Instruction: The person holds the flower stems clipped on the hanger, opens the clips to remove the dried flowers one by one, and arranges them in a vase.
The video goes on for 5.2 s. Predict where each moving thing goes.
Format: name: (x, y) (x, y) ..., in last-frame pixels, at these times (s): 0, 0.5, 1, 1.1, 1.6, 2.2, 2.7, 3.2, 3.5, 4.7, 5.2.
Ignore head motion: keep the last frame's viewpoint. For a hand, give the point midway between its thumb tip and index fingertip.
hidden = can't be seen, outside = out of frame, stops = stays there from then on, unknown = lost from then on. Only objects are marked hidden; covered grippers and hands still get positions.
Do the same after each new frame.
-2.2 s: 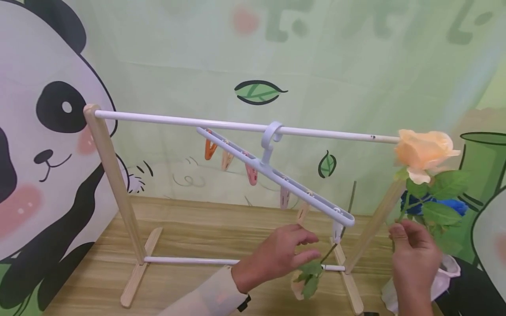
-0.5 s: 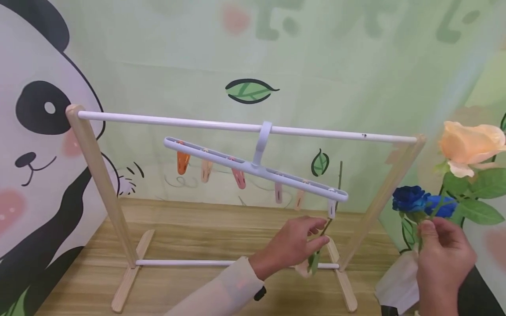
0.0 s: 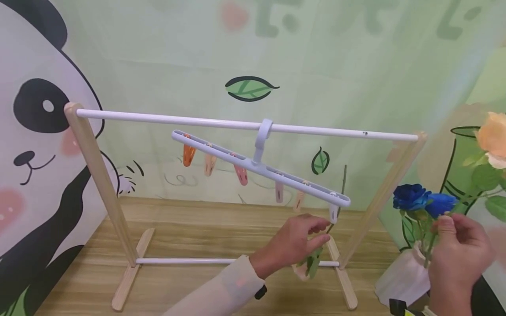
large peach rose: (489, 171) (491, 189) (491, 180) (491, 178) (488, 181) (480, 187) (468, 194) (452, 200) (445, 200) (456, 226) (456, 226)
small peach rose: (315, 249) (310, 254) (304, 254) (305, 254) (301, 255) (303, 253) (302, 254) (304, 255) (303, 255) (301, 256) (297, 256)
right hand: (428, 209) (445, 206) (437, 207) (434, 209) (427, 215) (422, 225) (421, 228) (424, 230) (426, 230) (388, 217) (358, 215)

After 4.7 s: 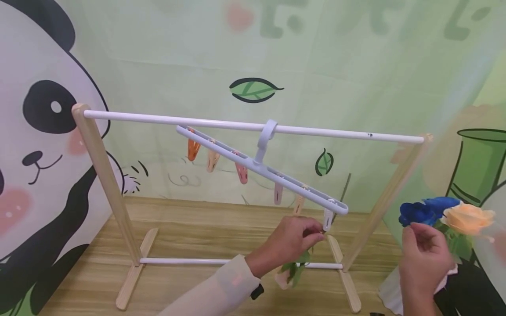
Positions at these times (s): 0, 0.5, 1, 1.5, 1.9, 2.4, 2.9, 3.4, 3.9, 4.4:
small peach rose: (303, 257) (300, 258) (299, 255) (299, 255) (299, 253) (297, 253) (296, 253) (295, 254) (293, 253) (289, 252)
right hand: (393, 219) (362, 217) (336, 211) (328, 206) (322, 201) (319, 199) (319, 198) (318, 199) (318, 199) (315, 202)

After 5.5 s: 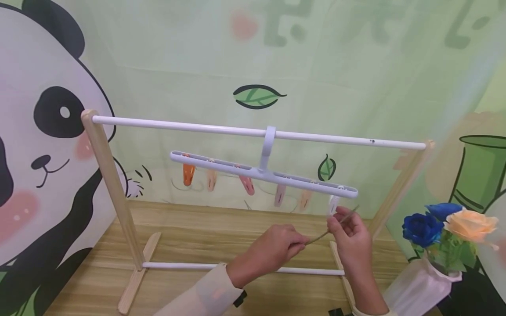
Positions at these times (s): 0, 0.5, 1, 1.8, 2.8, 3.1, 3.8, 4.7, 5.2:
small peach rose: (285, 252) (278, 252) (271, 249) (254, 239) (252, 239) (250, 239) (252, 234) (280, 231) (296, 228)
left hand: (300, 238) (294, 240) (287, 240) (282, 238) (280, 239) (281, 239) (288, 237) (308, 253) (311, 258)
right hand: (322, 208) (328, 208) (326, 211) (300, 227) (286, 240) (286, 241) (289, 239) (313, 243) (325, 246)

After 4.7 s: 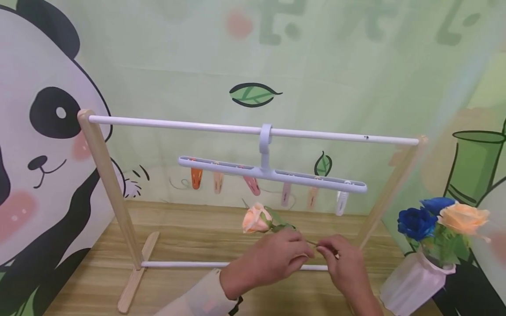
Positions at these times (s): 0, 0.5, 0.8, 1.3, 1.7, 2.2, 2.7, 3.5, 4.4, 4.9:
small peach rose: (277, 228) (293, 225) (313, 218) (352, 206) (386, 196) (416, 191) (450, 187) (492, 184) (485, 197) (478, 208)
left hand: (304, 249) (307, 254) (312, 254) (321, 253) (330, 255) (341, 258) (355, 265) (378, 271) (400, 259) (409, 264)
right hand: (310, 239) (321, 242) (332, 239) (353, 234) (371, 227) (388, 225) (410, 223) (447, 218) (450, 229) (443, 241)

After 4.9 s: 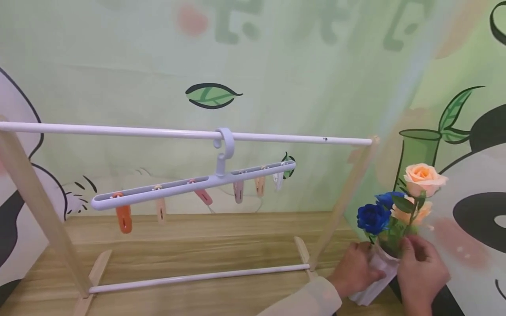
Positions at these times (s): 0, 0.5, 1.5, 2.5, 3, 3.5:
small peach rose: (418, 198) (412, 201) (390, 191) (380, 197) stops
left hand: (366, 253) (365, 251) (369, 245) (369, 244) (351, 246) (323, 243)
right hand: (393, 230) (387, 235) (390, 234) (395, 238) (383, 238) (350, 231)

